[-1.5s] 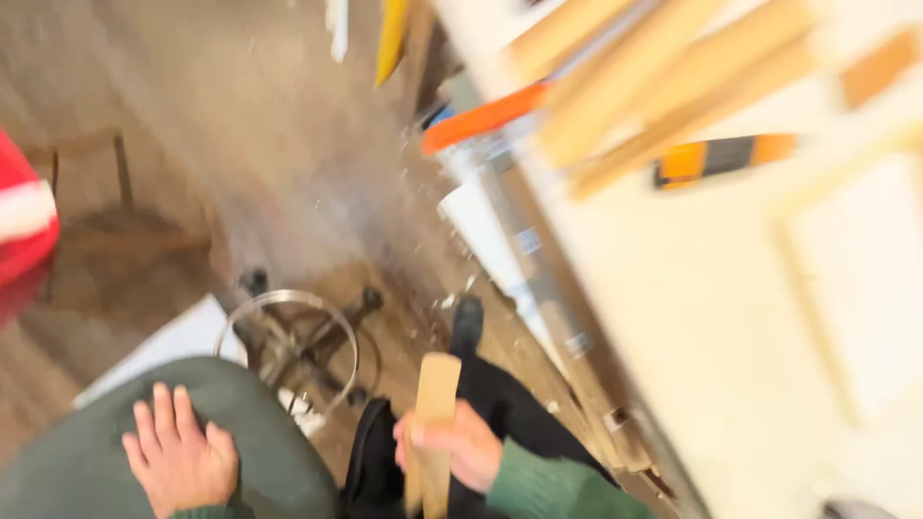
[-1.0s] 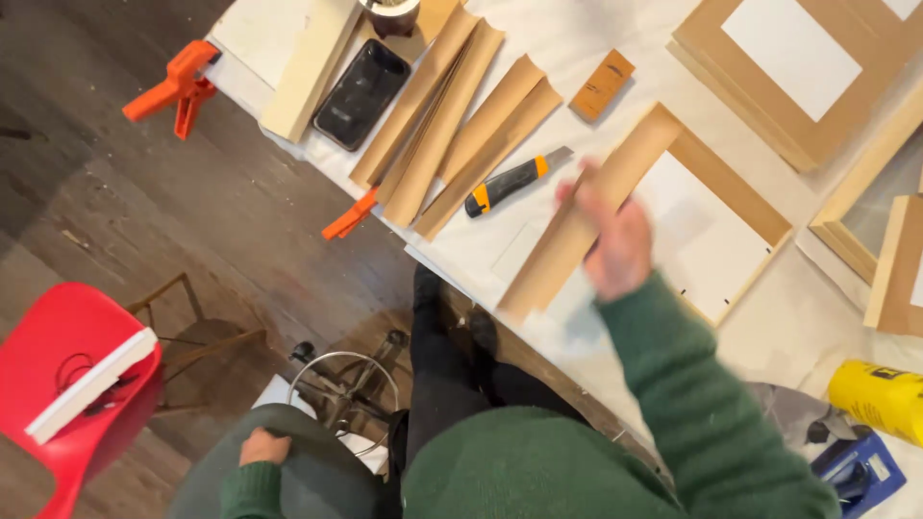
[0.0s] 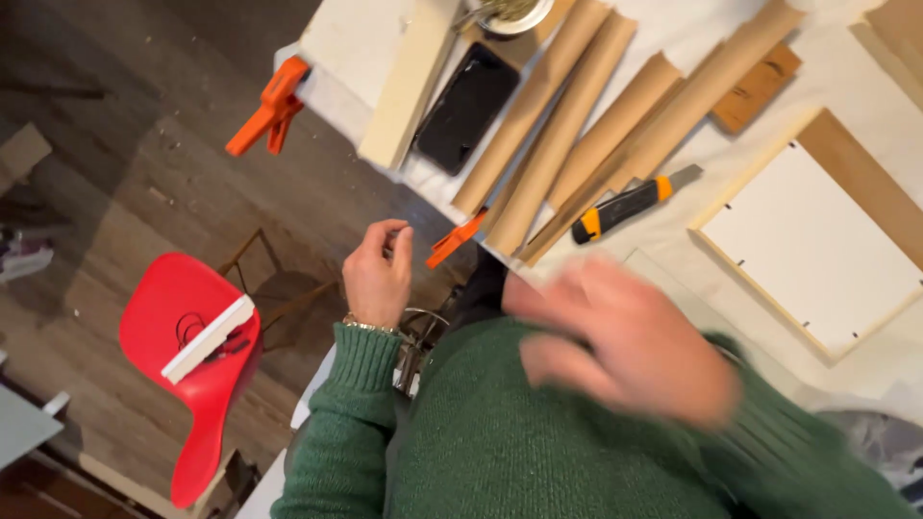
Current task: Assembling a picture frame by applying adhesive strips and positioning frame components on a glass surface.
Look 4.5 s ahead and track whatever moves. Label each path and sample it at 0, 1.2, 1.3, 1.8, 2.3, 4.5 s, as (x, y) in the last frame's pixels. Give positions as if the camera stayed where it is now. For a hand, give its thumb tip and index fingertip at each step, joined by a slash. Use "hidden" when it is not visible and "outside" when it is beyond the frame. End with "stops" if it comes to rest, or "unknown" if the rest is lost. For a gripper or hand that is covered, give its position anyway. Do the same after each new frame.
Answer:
brown paper tape strip: (562, 133) (541, 101) (544, 104) (695, 288) (674, 331) (664, 302)
left hand: (407, 229)/(399, 225) (429, 241)/(423, 229) (432, 244)/(427, 221) (568, 291)/(595, 247) (647, 289)/(653, 272) (649, 309)/(661, 308)
right hand: (535, 373)/(516, 306) (496, 219)/(494, 217) (496, 219)/(495, 218) (823, 357)/(859, 356) (752, 396)/(748, 394) outside

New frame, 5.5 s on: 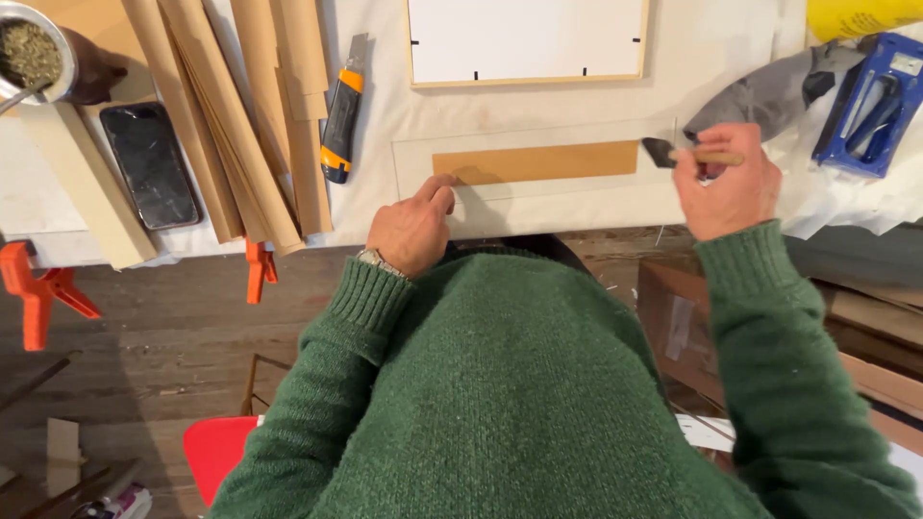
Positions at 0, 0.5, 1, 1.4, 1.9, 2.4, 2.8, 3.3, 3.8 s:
black foam brush with wooden handle: (689, 156) (670, 149) (669, 147) (599, 171) (535, 174) (416, 188) (383, 196) (355, 180) (354, 172)
left hand: (437, 219)/(444, 209) (436, 222)/(442, 211) (436, 221)/(444, 205) (411, 218)/(423, 205) (366, 210)/(380, 197) (358, 220)/(374, 202) (320, 221)/(317, 219) (326, 238)/(331, 222) (323, 258)/(329, 235)
right hand: (676, 155)/(698, 146) (663, 150)/(669, 143) (652, 154)/(659, 148) (611, 176)/(616, 167) (533, 183)/(533, 171) (411, 215)/(401, 197) (402, 209)/(395, 189) (372, 209)/(355, 185) (374, 208)/(350, 186)

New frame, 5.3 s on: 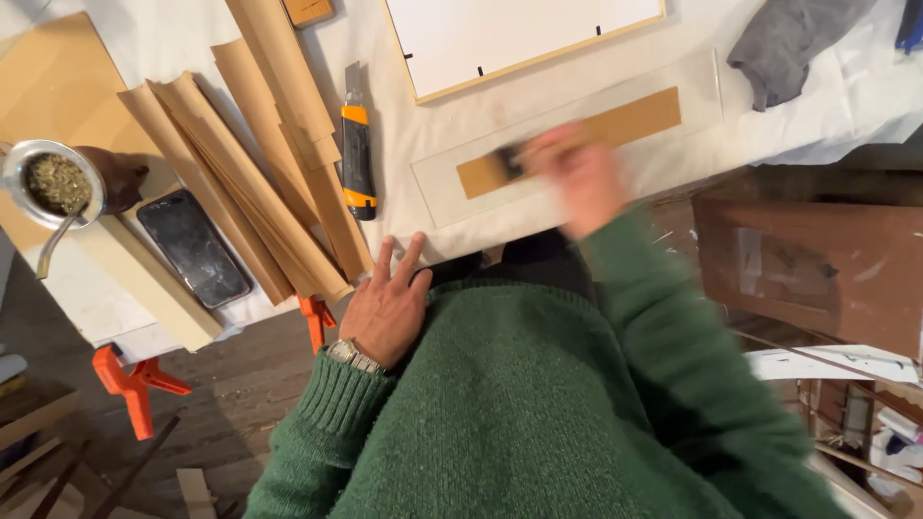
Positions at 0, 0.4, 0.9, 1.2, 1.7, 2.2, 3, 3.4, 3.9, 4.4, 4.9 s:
brown paper tape strip: (570, 140) (570, 140) (570, 140) (570, 140) (570, 140) (570, 140) (570, 140) (570, 140) (570, 140) (580, 150) (564, 167)
black foam brush with wooden handle: (539, 153) (460, 189) outside outside outside stops
left hand: (419, 299)/(420, 279) (417, 295)/(423, 276) (441, 299)/(438, 265) (460, 296)/(450, 263) (459, 301)/(444, 269) (466, 287)/(453, 253) (466, 291)/(453, 258) (461, 276)/(444, 249) (467, 272)/(449, 245) (472, 271)/(455, 245) (521, 235)/(492, 193)
right hand: (548, 156)/(545, 149) (483, 182)/(475, 178) outside outside outside (730, 109)/(700, 118) (714, 107)/(694, 116) (723, 104)/(705, 116) (713, 111)/(695, 122) (700, 132)/(696, 101) (650, 135)/(650, 128)

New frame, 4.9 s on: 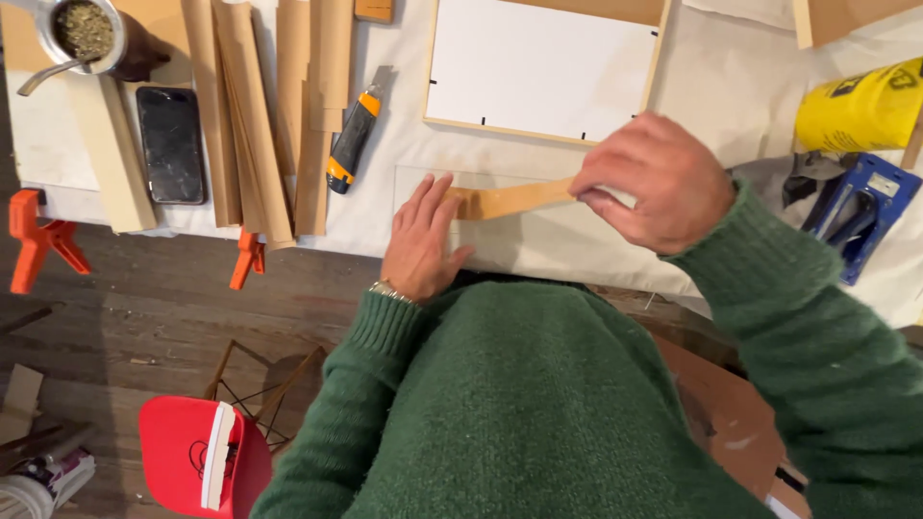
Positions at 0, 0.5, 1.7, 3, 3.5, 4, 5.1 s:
brown paper tape strip: (519, 198) (535, 119) (532, 116) (532, 114) (534, 115) (533, 118) (533, 124)
left hand: (466, 247)/(457, 199) (427, 129)/(422, 132) (434, 111)/(409, 86) (503, 175)/(464, 109) (503, 174)/(465, 109) (503, 175)/(466, 109) (587, 215)/(580, 144)
right hand: (587, 196)/(587, 188) (656, 117)/(666, 110) (629, 132)/(640, 131) (630, 124)/(637, 127) (632, 124)/(639, 127) (630, 128)/(639, 131) (632, 134)/(639, 137)

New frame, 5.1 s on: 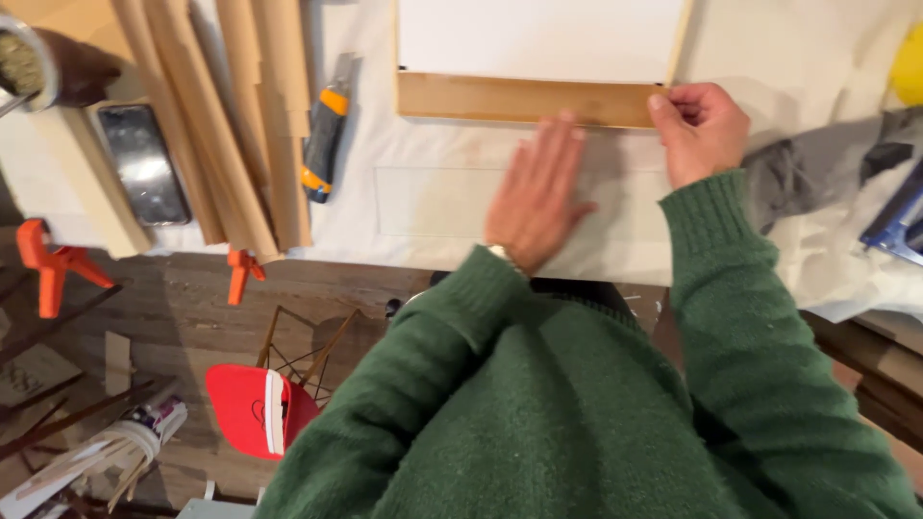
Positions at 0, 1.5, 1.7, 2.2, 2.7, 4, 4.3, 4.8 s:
brown paper tape strip: (531, 101) (523, 105) (523, 104) (496, 98) stops
gray cloth: (815, 161) (815, 161) (815, 161) (815, 161) (751, 171) (444, 244) (422, 335) (423, 263)
left hand: (597, 213)/(583, 132) (595, 203)/(601, 124) (593, 204)/(602, 127) (639, 221)/(644, 140) (525, 214)/(489, 237) (383, 280)/(388, 165) (356, 277)/(388, 200) (383, 266)/(387, 221)
right hand: (657, 99)/(668, 101) (657, 106)/(663, 109) (655, 107)/(663, 109) (675, 107)/(689, 101) (690, 197)/(745, 175) (479, 257)/(441, 226) (424, 296)/(427, 267) (388, 300)/(406, 235)

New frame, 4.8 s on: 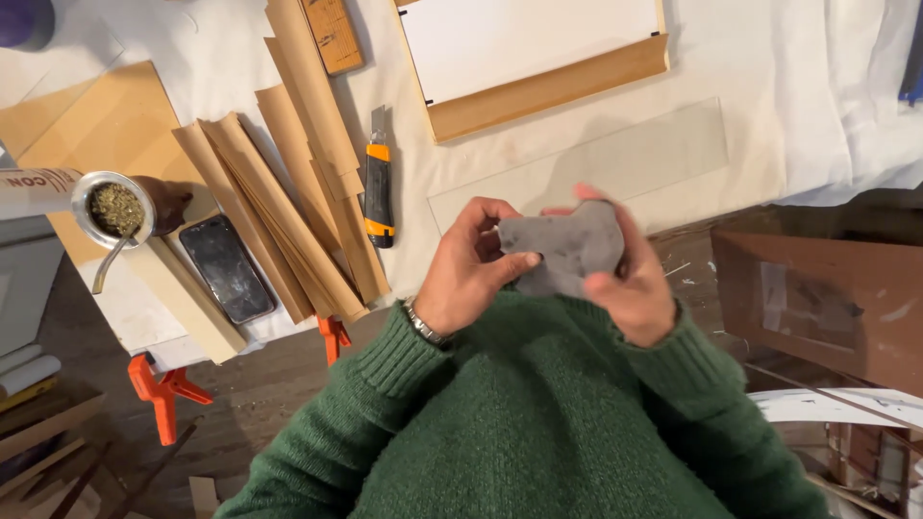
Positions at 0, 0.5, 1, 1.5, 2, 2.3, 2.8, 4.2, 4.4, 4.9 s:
gray cloth: (562, 249) (631, 116) (448, 119) (440, 120) (577, 77) (669, 40) (674, 35) (654, 70) (437, 149) (861, 66)
left hand: (533, 261)/(521, 220) (425, 90)/(419, 106) (414, 44)/(407, 69) (406, 44)/(401, 68) (409, 42)/(407, 65) (413, 39)/(409, 65) (419, 40)/(417, 63) (419, 50)/(416, 74) stops
right hand: (570, 279)/(563, 216) (608, 120)/(640, 97) (468, 143)/(484, 118) (464, 139)/(484, 120) (556, 92)/(580, 75) (585, 68)/(607, 50) (660, 32)/(695, 5) (606, 94)/(627, 85) (475, 167)/(465, 123) (835, 89)/(909, 43)

